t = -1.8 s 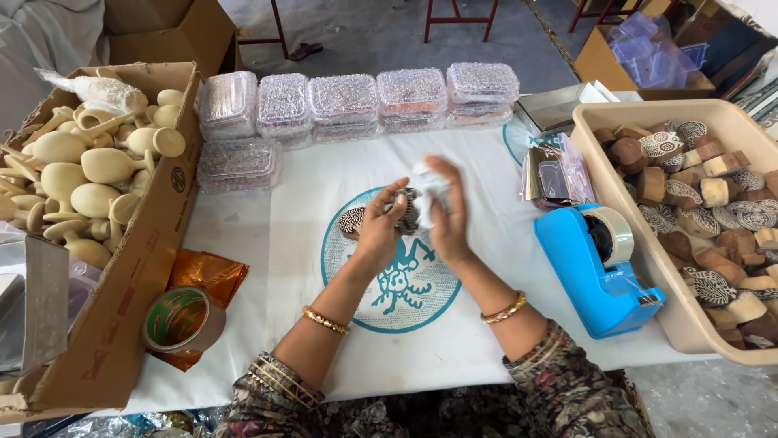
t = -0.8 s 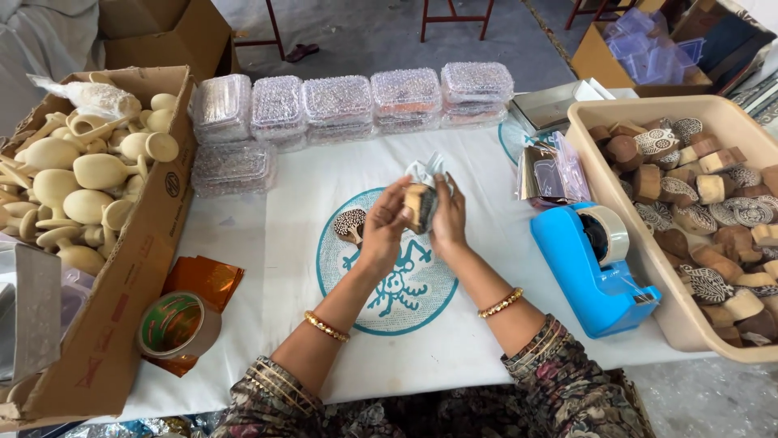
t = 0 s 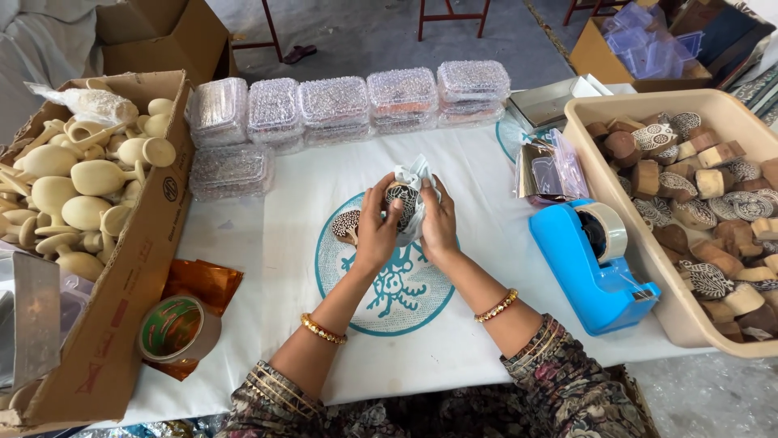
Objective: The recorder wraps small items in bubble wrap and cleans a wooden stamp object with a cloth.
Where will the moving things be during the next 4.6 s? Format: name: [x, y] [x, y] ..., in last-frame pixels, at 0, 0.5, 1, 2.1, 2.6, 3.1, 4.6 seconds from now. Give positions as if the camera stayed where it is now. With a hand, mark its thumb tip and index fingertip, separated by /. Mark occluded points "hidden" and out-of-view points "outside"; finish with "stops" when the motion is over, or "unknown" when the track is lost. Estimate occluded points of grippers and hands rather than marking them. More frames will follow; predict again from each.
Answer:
carved wooden stamp block: [400, 204] [398, 200] [406, 201] [367, 182] [388, 198] [394, 205] [348, 187]
small pale blue cloth: [416, 185] [415, 209] [419, 226] [415, 209] [406, 185] [405, 186] [369, 201]
left hand: [401, 199]/[393, 174] [400, 202]/[393, 174] [411, 213]/[392, 167] [373, 190]/[353, 165] [386, 196]/[384, 174] [388, 196]/[391, 175] [357, 186]/[341, 165]
right hand: [428, 182]/[419, 173] [425, 186]/[415, 176] [428, 183]/[408, 185] [406, 205]/[407, 196] [411, 191]/[412, 167] [411, 187]/[402, 175] [374, 218]/[372, 196]

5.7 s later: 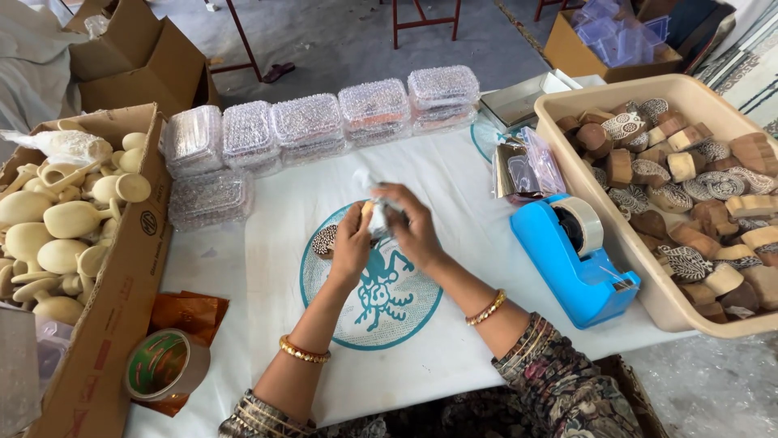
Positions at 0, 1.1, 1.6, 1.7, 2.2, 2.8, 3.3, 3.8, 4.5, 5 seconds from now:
carved wooden stamp block: [371, 217] [353, 199] [366, 207] [349, 200] [367, 211] [364, 205] [368, 211] [370, 213] [381, 219] [354, 205]
small pale blue cloth: [378, 203] [372, 209] [384, 213] [370, 215] [378, 203] [384, 207] [386, 189] [386, 195] [393, 195] [376, 204]
left hand: [370, 210]/[378, 210] [357, 201]/[351, 193] [378, 215]/[366, 191] [363, 205]/[349, 189] [373, 230]/[369, 201] [382, 216]/[359, 196] [383, 219]/[374, 207] [384, 224]/[375, 193] [397, 230]/[388, 200] [372, 211]/[356, 189]
right hand: [389, 204]/[381, 181] [382, 206]/[375, 195] [389, 204]/[384, 191] [377, 215]/[374, 201] [388, 203]/[379, 180] [385, 200]/[375, 189] [392, 195]/[383, 180] [389, 200]/[382, 182] [395, 194]/[384, 182] [376, 206]/[373, 192]

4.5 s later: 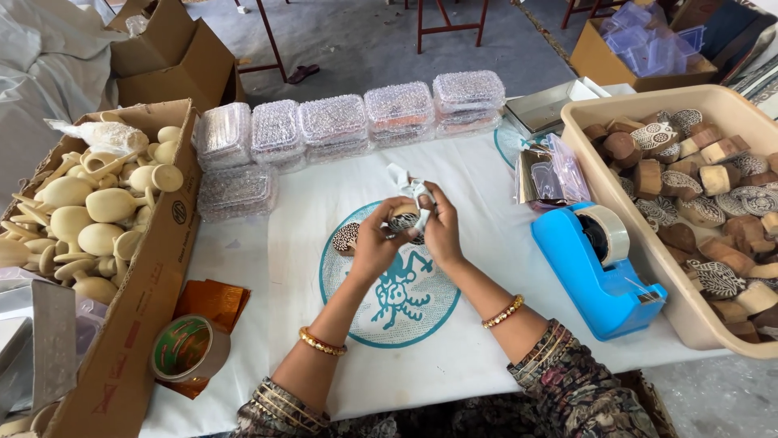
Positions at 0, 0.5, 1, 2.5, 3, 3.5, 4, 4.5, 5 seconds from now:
carved wooden stamp block: [404, 220] [377, 205] [399, 214] [372, 207] [398, 220] [371, 198] [398, 217] [360, 195] [401, 216]
small pale blue cloth: [416, 197] [399, 205] [410, 201] [390, 207] [402, 199] [374, 224] [406, 201] [392, 218] [414, 198]
left hand: [419, 232]/[411, 203] [394, 212]/[380, 190] [408, 234]/[404, 204] [365, 199]/[369, 174] [389, 208]/[396, 187] [357, 196]/[365, 176] [401, 215]/[406, 204] [350, 191]/[347, 181] [400, 211]/[397, 202]
right hand: [419, 196]/[408, 184] [400, 207]/[396, 194] [420, 195]/[408, 186] [410, 221]/[405, 198] [415, 202]/[404, 188] [377, 243]/[372, 234] [412, 202]/[405, 181] [384, 222]/[390, 203] [421, 187]/[422, 176]

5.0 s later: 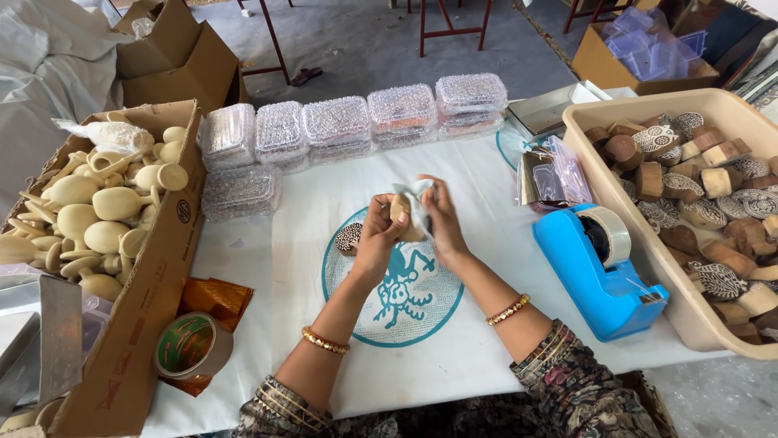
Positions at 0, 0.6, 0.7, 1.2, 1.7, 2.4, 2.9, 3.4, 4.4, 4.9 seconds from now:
carved wooden stamp block: [405, 217] [394, 213] [401, 221] [391, 211] [379, 203] [372, 205] [384, 203] [392, 215] [413, 224] [394, 217]
small pale blue cloth: [418, 198] [408, 208] [413, 208] [414, 199] [401, 200] [387, 217] [390, 233] [404, 213] [427, 191] [410, 199]
left hand: [404, 212]/[401, 202] [403, 217]/[394, 198] [412, 228]/[398, 206] [398, 210]/[390, 189] [392, 208]/[382, 191] [369, 203]/[375, 180] [368, 195]/[385, 177] [395, 213]/[404, 193] [417, 224]/[414, 202] [377, 200]/[394, 191]
right hand: [425, 188]/[425, 177] [398, 213]/[391, 196] [403, 206]/[395, 193] [409, 205]/[406, 181] [397, 213]/[397, 185] [388, 223]/[380, 210] [389, 245]/[384, 233] [379, 228]/[394, 190] [428, 191]/[424, 169] [412, 208]/[406, 180]

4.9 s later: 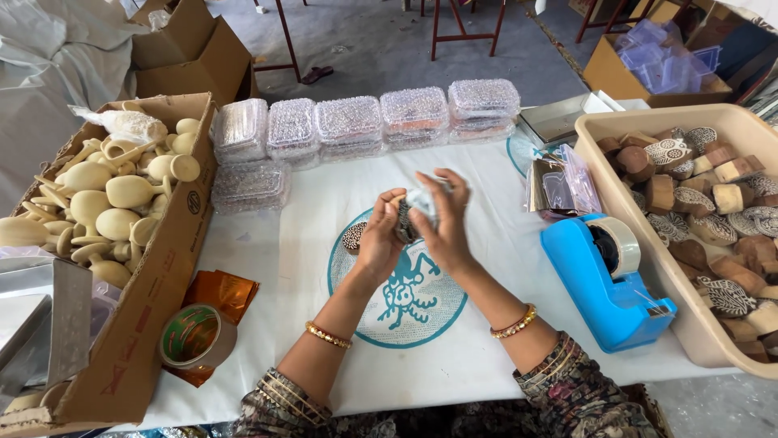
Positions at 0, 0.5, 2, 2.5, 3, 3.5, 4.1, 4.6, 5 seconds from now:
carved wooden stamp block: [405, 218] [410, 218] [382, 195] [397, 208] [402, 204] [391, 198] [395, 201] [406, 207] [403, 205]
small pale blue cloth: [422, 201] [428, 194] [388, 216] [418, 197] stops
left hand: [388, 200]/[406, 192] [403, 203]/[412, 194] [362, 193]/[372, 178] [373, 194]/[393, 181] [413, 213]/[402, 194] [404, 206]/[394, 183] [408, 208]/[396, 191] [415, 218]/[407, 198] [411, 218]/[401, 198]
right hand: [423, 210]/[419, 181] [425, 202]/[440, 164] [399, 225]/[395, 205] [426, 202]/[425, 181] [440, 206]/[421, 188] [428, 208]/[417, 194] [432, 208]/[418, 198] [435, 206]/[426, 188] [422, 205]/[418, 190]

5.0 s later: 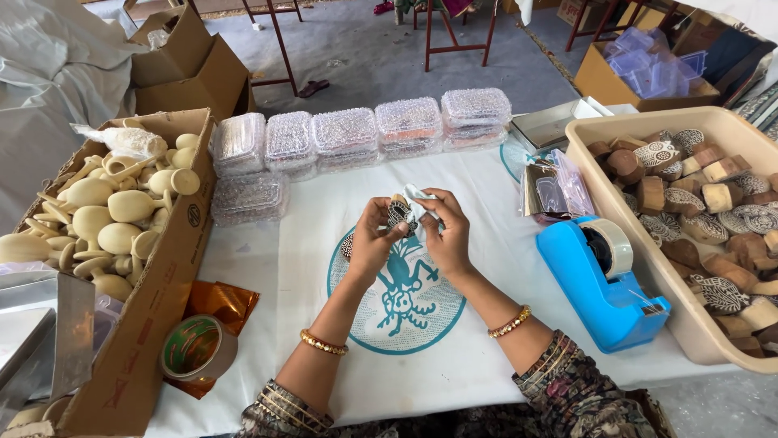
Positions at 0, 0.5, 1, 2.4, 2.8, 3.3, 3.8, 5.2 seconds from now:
carved wooden stamp block: [400, 213] [382, 206] [387, 207] [402, 212] [374, 208] [374, 209] [379, 208] [373, 201]
small pale blue cloth: [417, 202] [412, 213] [410, 205] [417, 198] [399, 212] [405, 210] [402, 211] [417, 202]
left hand: [407, 226]/[398, 206] [389, 205]/[372, 194] [395, 210]/[380, 189] [406, 222]/[403, 203] [380, 208]/[376, 199] [379, 206]/[364, 201] [390, 212]/[377, 195] [381, 214]/[362, 182]
right hand: [418, 212]/[414, 198] [411, 218]/[410, 208] [411, 218]/[412, 207] [417, 212]/[417, 197] [411, 227]/[400, 207] [412, 222]/[408, 206] [407, 223]/[404, 209] [422, 215]/[418, 195]

